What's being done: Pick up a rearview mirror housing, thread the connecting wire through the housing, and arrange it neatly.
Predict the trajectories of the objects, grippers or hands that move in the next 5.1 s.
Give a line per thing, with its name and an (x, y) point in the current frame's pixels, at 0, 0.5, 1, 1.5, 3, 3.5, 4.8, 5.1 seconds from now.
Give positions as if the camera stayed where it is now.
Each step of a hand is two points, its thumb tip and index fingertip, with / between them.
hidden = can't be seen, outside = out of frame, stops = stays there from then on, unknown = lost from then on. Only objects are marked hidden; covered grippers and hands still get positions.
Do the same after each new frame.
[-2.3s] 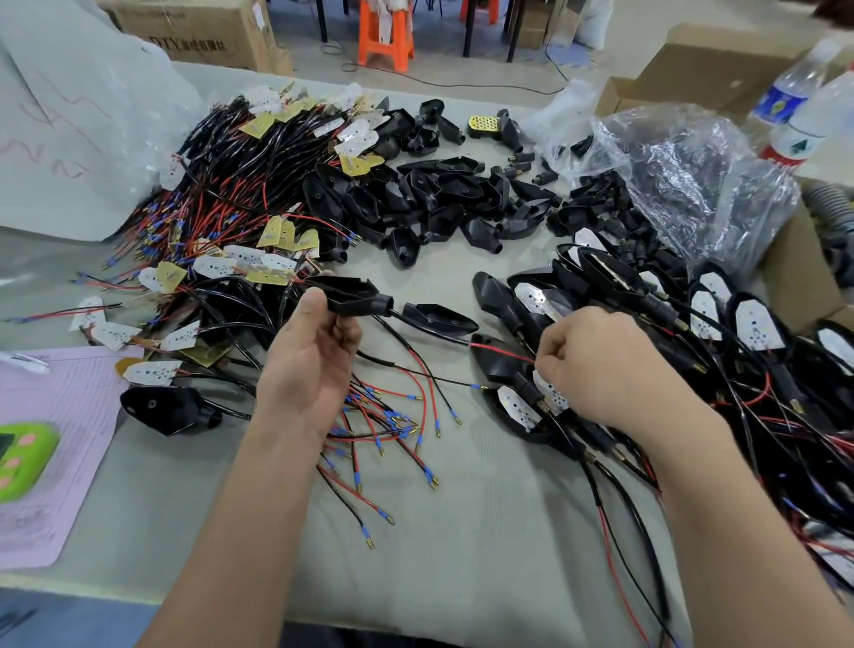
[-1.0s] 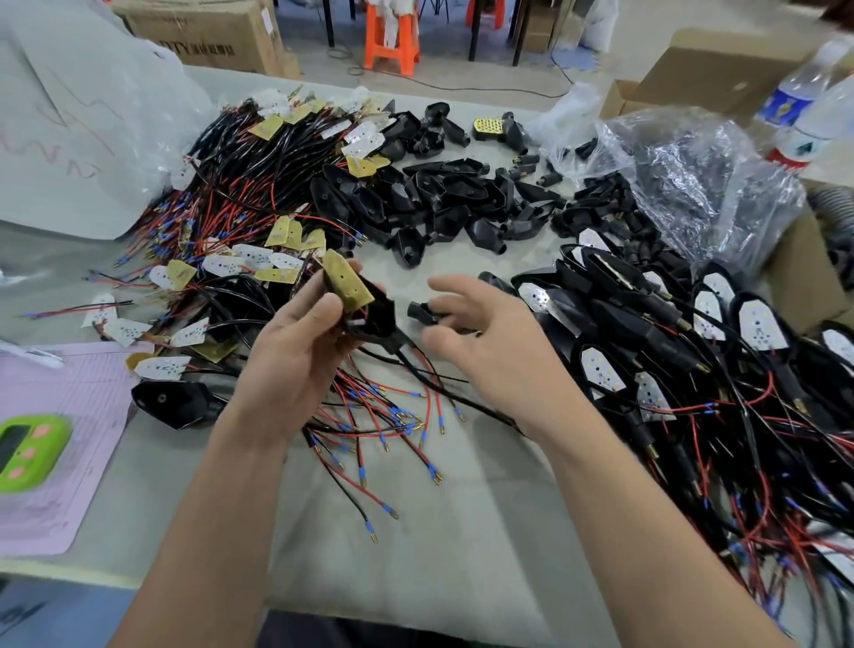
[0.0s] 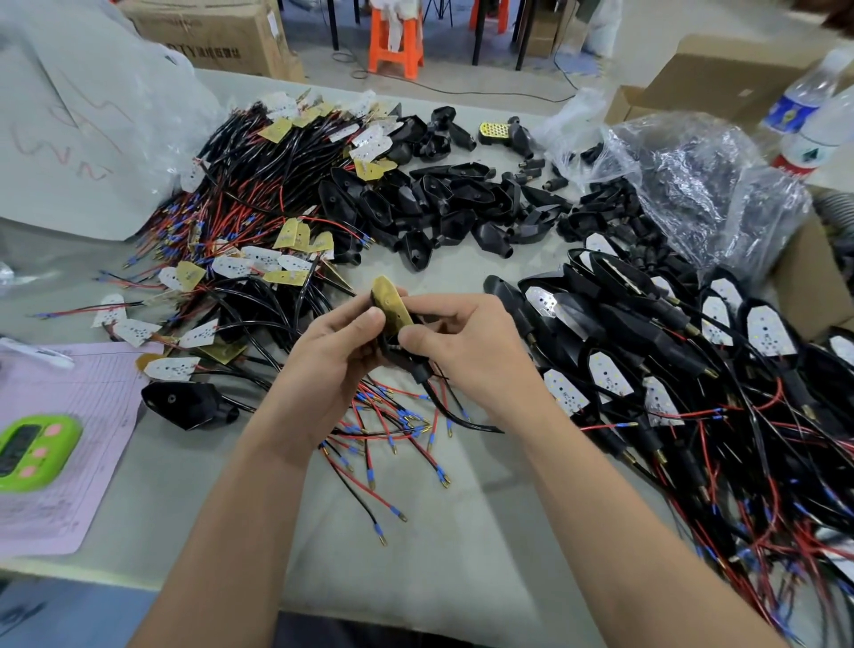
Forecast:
black plastic mirror housing: (402, 349) (399, 352) (403, 354) (406, 350) (360, 296) (421, 338) (477, 443) (476, 448)
LED board with red and black wire: (391, 306) (395, 307) (398, 309) (415, 308) (346, 288) (414, 339) (483, 443) (484, 456)
left hand: (382, 309)/(406, 290) (385, 316)/(409, 295) (392, 322)/(413, 302) (394, 329)/(416, 314) (328, 292)/(336, 275) (409, 377)/(403, 339) (428, 258)/(432, 249) (433, 281)/(437, 276)
right hand: (402, 333)/(387, 300) (403, 344)/(379, 305) (406, 343)/(391, 317) (412, 342)/(423, 346) (419, 360)/(417, 372) (477, 208)/(465, 190) (622, 196)/(601, 192) (637, 253)/(629, 249)

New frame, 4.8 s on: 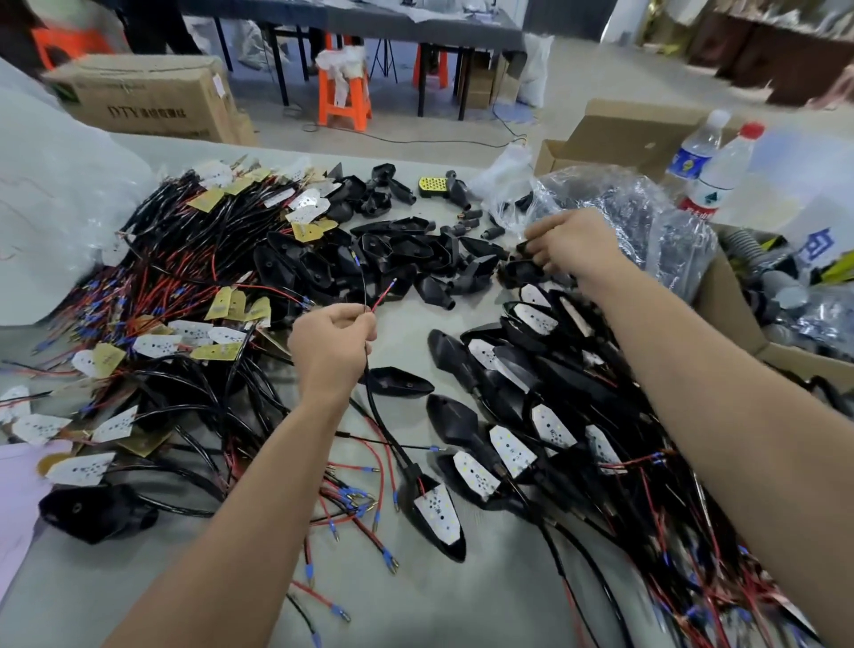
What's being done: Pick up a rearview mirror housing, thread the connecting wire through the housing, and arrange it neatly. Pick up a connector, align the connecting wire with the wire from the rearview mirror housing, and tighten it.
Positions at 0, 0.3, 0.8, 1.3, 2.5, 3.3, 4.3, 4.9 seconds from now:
LED board with red and black wire: (438, 513) (441, 527) (442, 528) (445, 531) (449, 535) hidden hidden hidden
black connector with brass thread: hidden hidden hidden hidden (436, 317) (415, 332) (406, 337) (424, 328)
left hand: (368, 322)/(371, 313) (377, 343)/(380, 338) (376, 342)/(380, 339) (384, 343)/(386, 335) (380, 349)/(387, 348) (384, 350)/(392, 353) (376, 338)/(374, 329) (384, 347)/(384, 347)
right hand: (550, 249)/(530, 247) (573, 298)/(567, 292) (569, 295)/(572, 305) (552, 264)/(539, 249) (433, 323)/(438, 301) (407, 341)/(412, 322) (396, 344)/(403, 332) (413, 330)/(418, 323)

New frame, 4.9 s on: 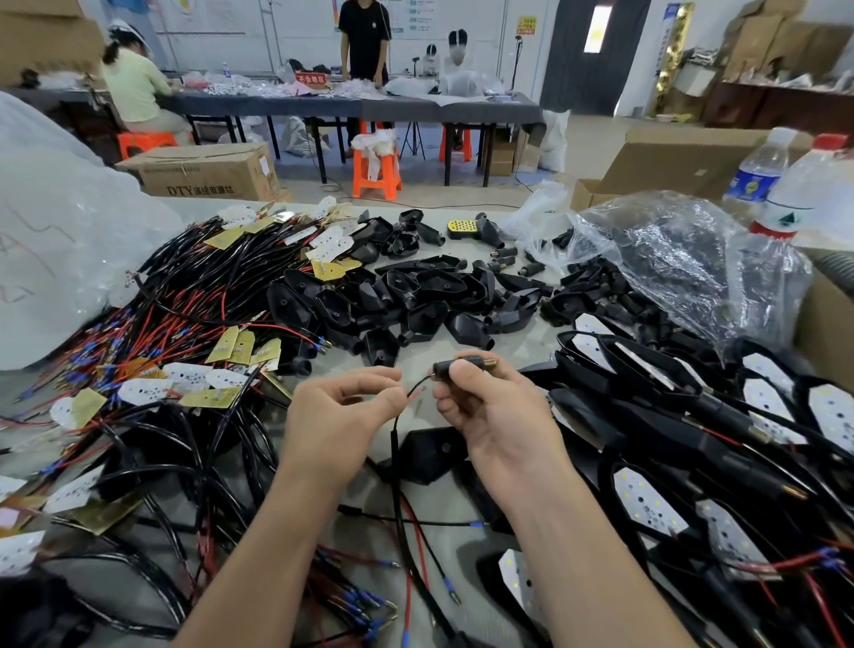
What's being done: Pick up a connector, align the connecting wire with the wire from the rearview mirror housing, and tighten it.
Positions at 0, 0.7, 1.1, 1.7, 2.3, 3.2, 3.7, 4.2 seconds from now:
black plastic mirror housing: (467, 643) outside (482, 645) (466, 639) (476, 641) outside stops
black connector with brass thread: (460, 366) (451, 372) (450, 371) (441, 387) (461, 377) (450, 383) (457, 379) (465, 375)
left hand: (410, 391)/(410, 390) (427, 394)/(421, 389) (425, 378)/(418, 391) (357, 350)/(374, 364) (397, 396)/(380, 414) (410, 392)/(408, 412) (405, 398)/(413, 409) (408, 399)/(408, 405)
right hand: (446, 369)/(453, 359) (437, 380)/(442, 366) (466, 350)/(431, 367) (465, 362)/(430, 378) (483, 363)/(450, 369) (473, 365)/(440, 380) (479, 366)/(447, 375) (491, 360)/(457, 369)

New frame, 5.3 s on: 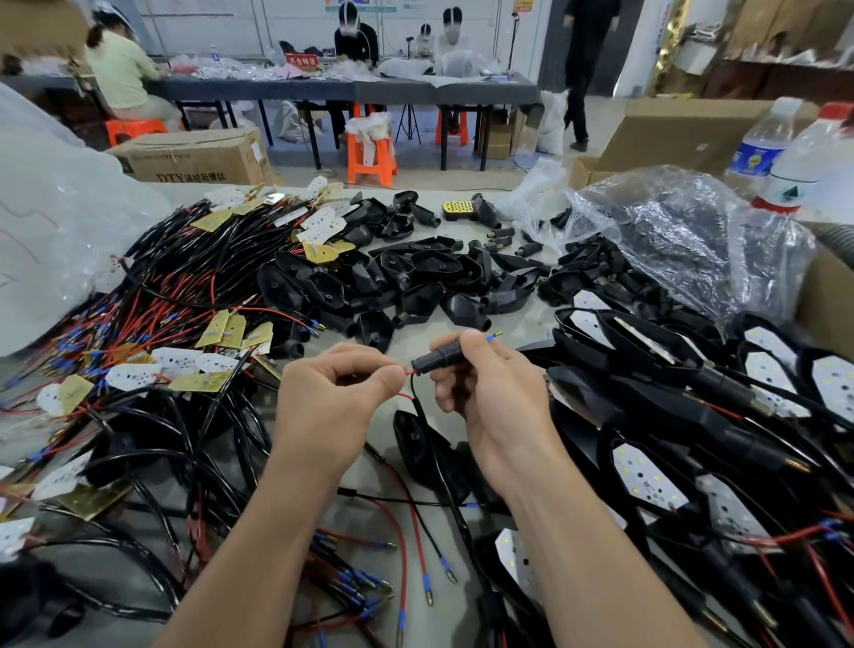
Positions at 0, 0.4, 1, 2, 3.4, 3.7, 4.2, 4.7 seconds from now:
black plastic mirror housing: (499, 624) (495, 619) (497, 617) hidden (382, 585) (388, 584) (357, 480) (382, 421)
LED board with red and black wire: hidden hidden hidden hidden (387, 595) (418, 598) (383, 480) (394, 407)
black connector with brass thread: (439, 357) (439, 357) (432, 359) (427, 366) (421, 382) (437, 404) (426, 384) (444, 346)
left hand: (401, 372)/(406, 368) (406, 369)/(400, 366) (406, 368)/(406, 366) (405, 380)/(406, 376) (416, 399)/(423, 438) (439, 418)/(442, 456) (418, 397)/(433, 427) (427, 420)/(429, 358)
right hand: (466, 335)/(435, 349) (466, 335)/(435, 347) (454, 335)/(441, 350) (445, 344)/(427, 347) (508, 304)/(469, 318) (458, 324)/(445, 329) (521, 300)/(498, 299) (459, 330)/(444, 323)

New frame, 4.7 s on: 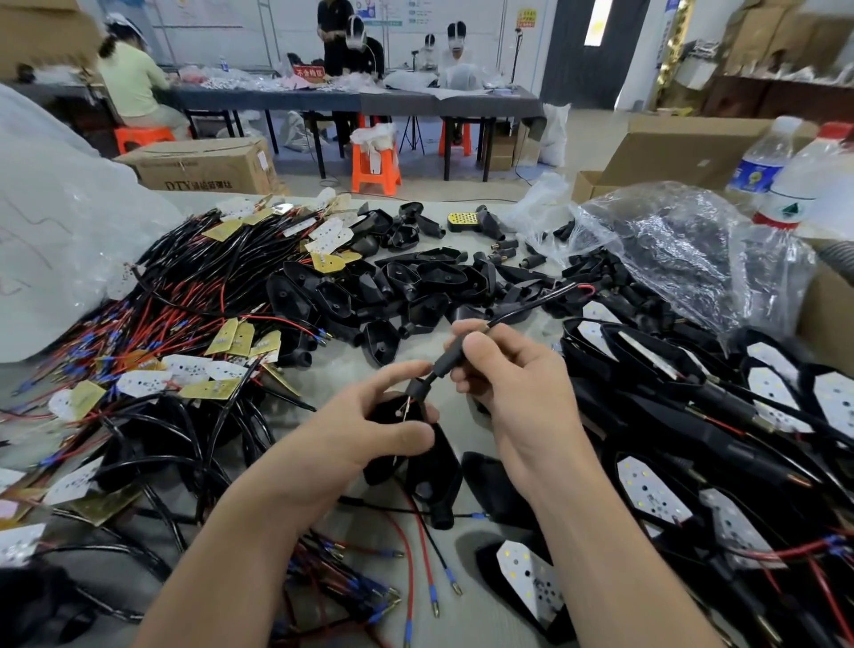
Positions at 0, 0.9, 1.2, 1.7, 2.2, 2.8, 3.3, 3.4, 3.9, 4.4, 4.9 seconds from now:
black plastic mirror housing: (390, 430) (384, 408) (389, 408) (394, 417) (402, 418) (420, 386) (415, 383) (420, 382) (421, 381) (430, 364) (419, 379)
LED board with red and black wire: (402, 417) hidden hidden hidden hidden (402, 385) (399, 382) (401, 380) (412, 373) (410, 367) (404, 372)
black connector with brass thread: (451, 357) (444, 383) (453, 390) (448, 392) (441, 398) (468, 365) (465, 365) (469, 365) (472, 358) (492, 349) (483, 356)
left hand: (435, 430)/(436, 369) (400, 420)/(421, 397) (403, 425)/(427, 394) (393, 437)/(414, 401) (403, 439)/(427, 404) (408, 380)/(403, 357) (397, 383)/(406, 361) (396, 388)/(412, 374) (395, 369)/(403, 360) (407, 374)/(399, 345) (387, 345)/(395, 364)
right hand: (466, 341)/(452, 334) (463, 401)/(473, 379) (477, 405)/(477, 387) (478, 414)/(467, 395) (461, 414)/(457, 404) (454, 365)/(451, 355) (447, 364)/(446, 358) (453, 365)/(450, 354) (457, 355)/(459, 353) (478, 343)/(483, 338) (468, 353)/(473, 349)

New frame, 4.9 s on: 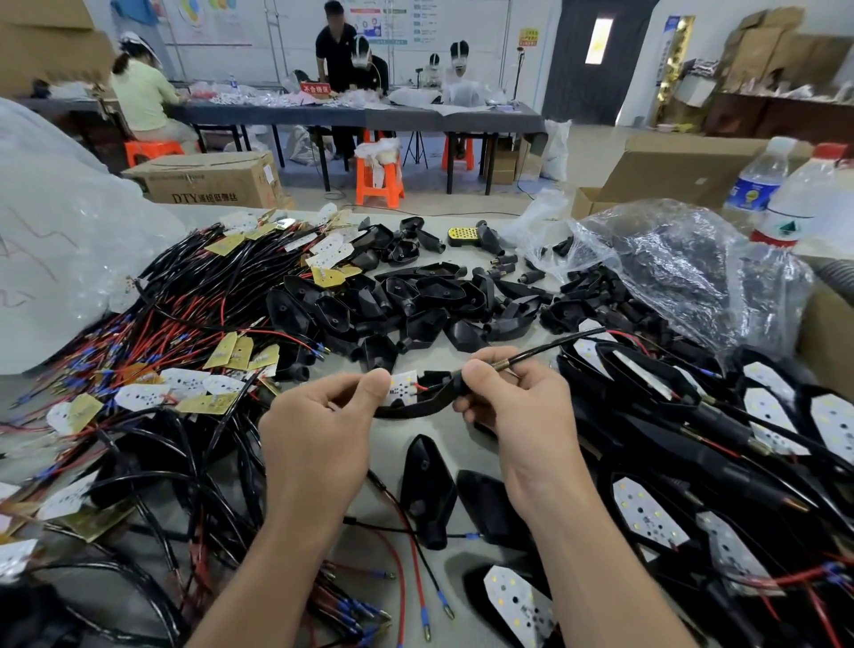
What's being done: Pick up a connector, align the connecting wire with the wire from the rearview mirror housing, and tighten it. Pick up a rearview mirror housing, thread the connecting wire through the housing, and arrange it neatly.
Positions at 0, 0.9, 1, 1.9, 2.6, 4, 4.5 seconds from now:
black plastic mirror housing: (414, 395) (416, 397) (415, 396) (400, 389) (382, 386) (618, 352) (635, 388)
LED board with red and black wire: (399, 389) (404, 402) (402, 400) (392, 387) (374, 384) (592, 355) (638, 388)
black connector with brass thread: (478, 373) (472, 370) (471, 367) (470, 364) (442, 401) (675, 387) hidden
left hand: (382, 362)/(390, 381) (393, 392)/(387, 380) (387, 390)/(381, 374) (390, 387)/(412, 386) (354, 379)/(371, 363) (363, 375)/(386, 386) (355, 402)/(315, 355)
right hand: (464, 370)/(468, 366) (454, 380)/(455, 366) (451, 379)/(454, 365) (448, 361)/(452, 380) (422, 398)/(419, 391) (641, 380)/(667, 338) (409, 413)/(402, 369)

